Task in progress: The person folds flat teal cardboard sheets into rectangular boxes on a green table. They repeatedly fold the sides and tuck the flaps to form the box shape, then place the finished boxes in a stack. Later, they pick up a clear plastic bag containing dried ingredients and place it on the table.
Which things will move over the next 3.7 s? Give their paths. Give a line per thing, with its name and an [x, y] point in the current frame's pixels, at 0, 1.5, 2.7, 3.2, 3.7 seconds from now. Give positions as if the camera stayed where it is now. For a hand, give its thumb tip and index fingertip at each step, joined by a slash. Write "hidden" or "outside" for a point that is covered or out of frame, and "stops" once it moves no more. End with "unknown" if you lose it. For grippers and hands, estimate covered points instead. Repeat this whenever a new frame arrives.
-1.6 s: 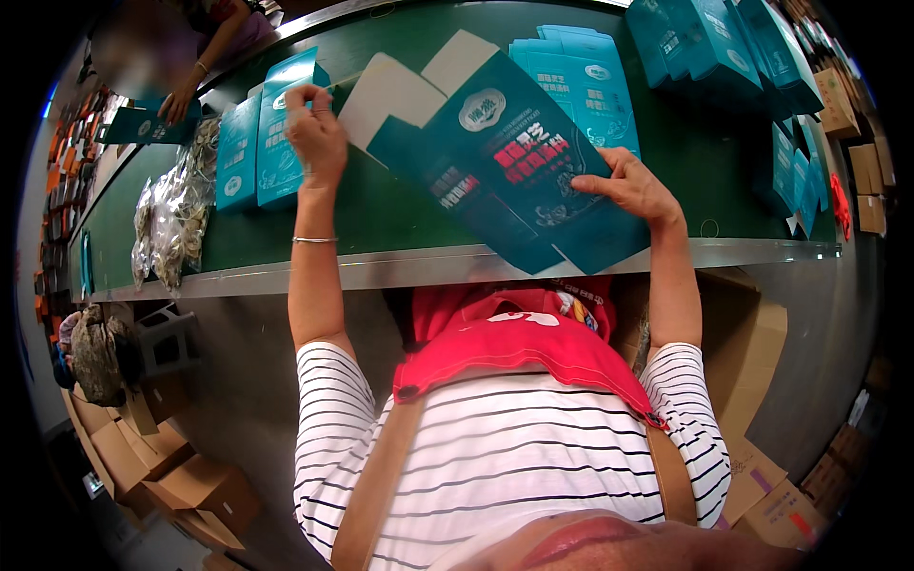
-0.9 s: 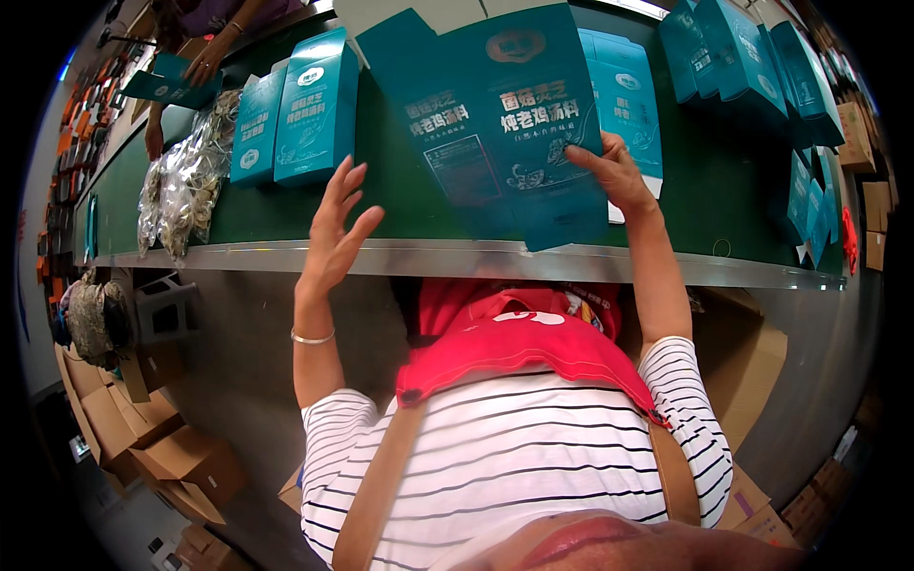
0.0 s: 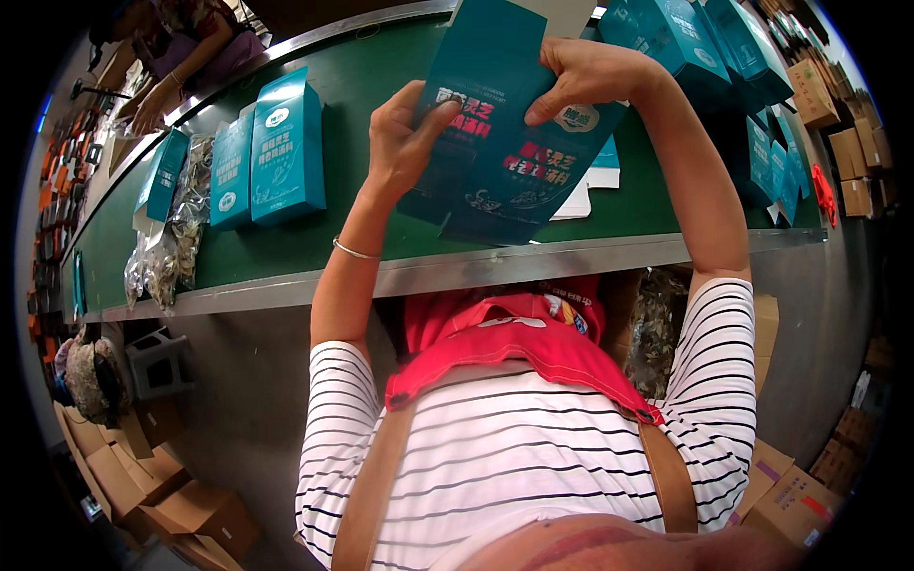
teal cardboard box: [507, 126] [408, 104] [450, 164] stops
left hand: [455, 106]/[442, 80] [368, 135]/[360, 119] [388, 123]/[382, 100] [383, 122]/[389, 106] [390, 127]/[396, 115]
right hand: [523, 116]/[526, 78] [474, 125]/[473, 96] [465, 121]/[444, 93] [467, 121]/[449, 108] [477, 107]/[456, 120]

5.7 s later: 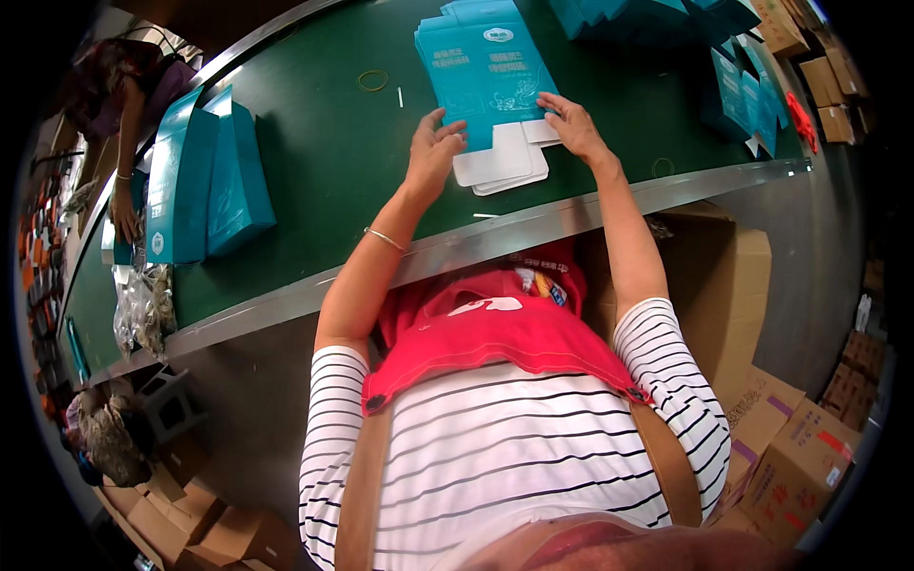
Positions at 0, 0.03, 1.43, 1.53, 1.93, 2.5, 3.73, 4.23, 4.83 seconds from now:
teal cardboard box: [486, 83] [487, 82] [369, 87] [367, 77] [384, 112] [408, 134] [391, 149] [398, 145] [391, 102]
left hand: [454, 139]/[439, 113] [451, 136]/[436, 113] [312, 138]/[311, 123] [302, 141]/[303, 127] [323, 146]/[326, 134] [429, 205]/[372, 103] [384, 205]/[360, 135] [393, 178]/[383, 147] [325, 141]/[323, 126]
right hand: [545, 115]/[541, 92] [543, 114]/[540, 91] [432, 59]/outside [443, 30]/outside [458, 102]/[437, 72] [456, 120]/[461, 111] [450, 171]/[420, 141] [447, 165]/[433, 162] [470, 93]/[448, 81]

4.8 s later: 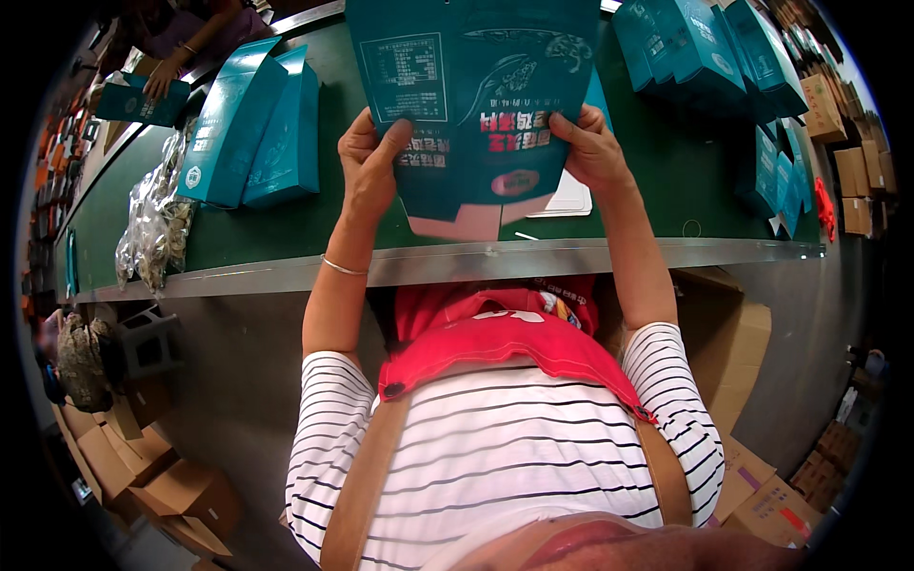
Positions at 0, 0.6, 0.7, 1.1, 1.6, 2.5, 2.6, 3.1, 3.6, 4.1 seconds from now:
teal cardboard box: [478, 107] [473, 103] [473, 98] [463, 100] [460, 117] [478, 149] [483, 147] [473, 143] [404, 94] [200, 126]
left hand: [409, 124]/[410, 108] [406, 127]/[409, 113] [407, 118]/[405, 100] [449, 92]/[370, 17] [424, 139]/[427, 115] [461, 183]/[403, 107] [462, 183]/[424, 116] [456, 179]/[419, 118] [367, 162]/[317, 108] [160, 119]/[174, 127]
right hand: [554, 121]/[536, 104] [544, 73]/[525, 65] [545, 64]/[525, 56] [505, 82]/[522, 18] [527, 71]/[521, 31] [511, 105]/[497, 90] [515, 98]/[497, 72] [547, 115]/[516, 61] [514, 166]/[520, 108] [525, 194]/[518, 167]

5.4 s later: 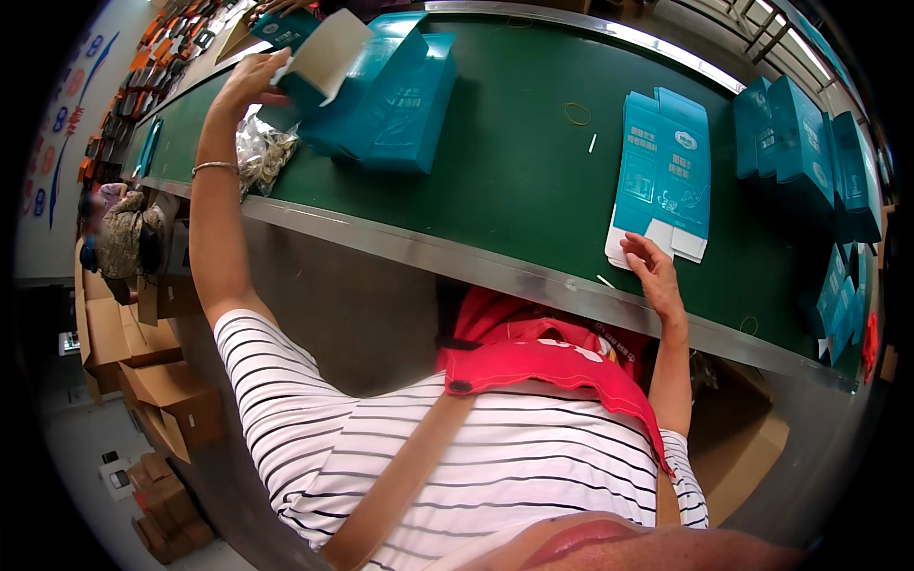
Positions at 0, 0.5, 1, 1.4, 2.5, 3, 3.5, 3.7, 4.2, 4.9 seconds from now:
teal cardboard box: [321, 69] [324, 74] [333, 88] [325, 80] stops
teal cardboard box: [663, 171] [663, 171] [663, 171] [663, 171] [661, 182] [658, 187] [681, 83] [670, 148] [622, 145] [623, 169]
left hand: [288, 53]/[287, 59] [315, 92]/[293, 77] [337, 76]/[318, 77] [398, 105]/[382, 62] [605, 182]/[595, 163] [577, 143]/[591, 155] [607, 189]/[613, 137] [559, 134]/[570, 123] [544, 131]/[551, 118] [597, 195]/[592, 114]
right hand: [629, 255]/[627, 236] [632, 263]/[630, 242] [614, 248]/[618, 217] [464, 146]/[493, 94] [685, 248]/[690, 218] [689, 236]/[681, 197] [658, 162]/[654, 121] [679, 135]/[715, 88] [686, 136]/[689, 105] [659, 204]/[667, 196]

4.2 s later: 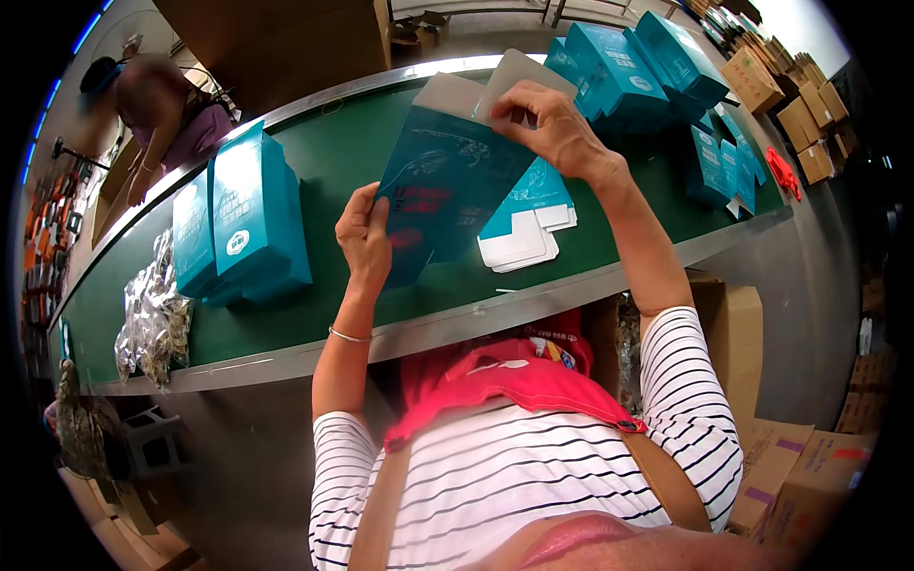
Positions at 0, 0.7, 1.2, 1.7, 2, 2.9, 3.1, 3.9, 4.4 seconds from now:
teal cardboard box: [450, 174] [463, 191] [468, 206] [439, 166] [410, 168] [392, 188] [387, 206] [394, 213] [411, 209]
left hand: [386, 197]/[388, 182] [456, 225]/[418, 160] [428, 238]/[443, 193] [398, 214]/[407, 208] [380, 198]/[385, 185] [363, 222]/[356, 183] [351, 229]/[348, 191] [386, 244]/[326, 195] [389, 251]/[348, 197]
right hand: [504, 133]/[494, 105] [509, 202]/[518, 190] [501, 169]/[488, 193] [516, 147]/[497, 132] [471, 171]/[459, 172] [430, 162]/[418, 163] [426, 153]/[416, 121] [398, 179]/[401, 169] [415, 174]/[406, 162]

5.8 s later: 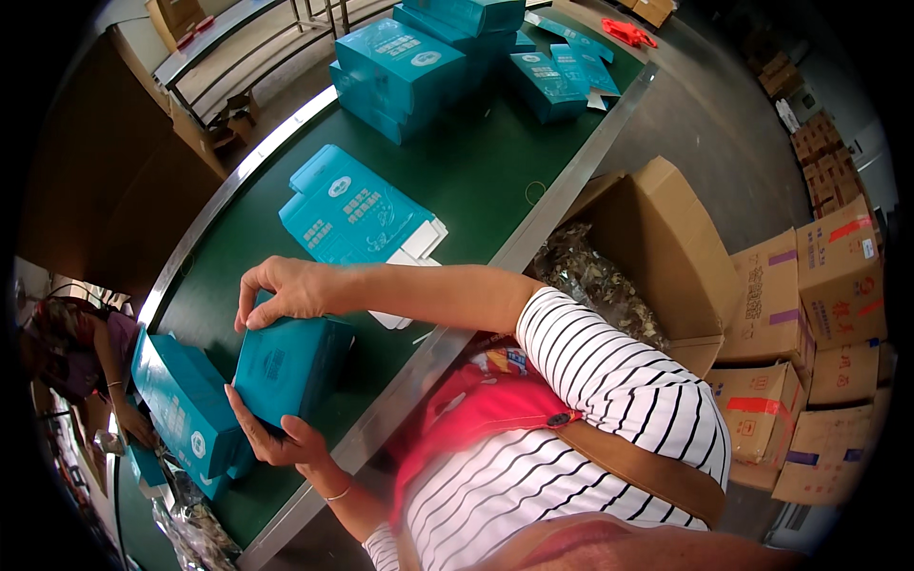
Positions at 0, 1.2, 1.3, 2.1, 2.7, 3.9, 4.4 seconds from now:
teal cardboard box: [290, 368] [248, 326] [240, 328] [171, 452] [168, 463] stops
teal cardboard box: [357, 221] [357, 221] [357, 221] [357, 221] [361, 230] [254, 260] [291, 298]
left hand: [278, 419]/[227, 388] [310, 420]/[272, 414] [296, 425]/[255, 423] [219, 508]/[187, 500] [339, 319]/[312, 293] [289, 325]/[266, 312] [281, 352]/[275, 340]
right hand: [252, 328]/[248, 323] [289, 307]/[272, 290] [288, 310]/[271, 288] [425, 226]/[412, 220] [418, 211]/[408, 185] [311, 271]/[270, 229] [305, 224]/[281, 199]

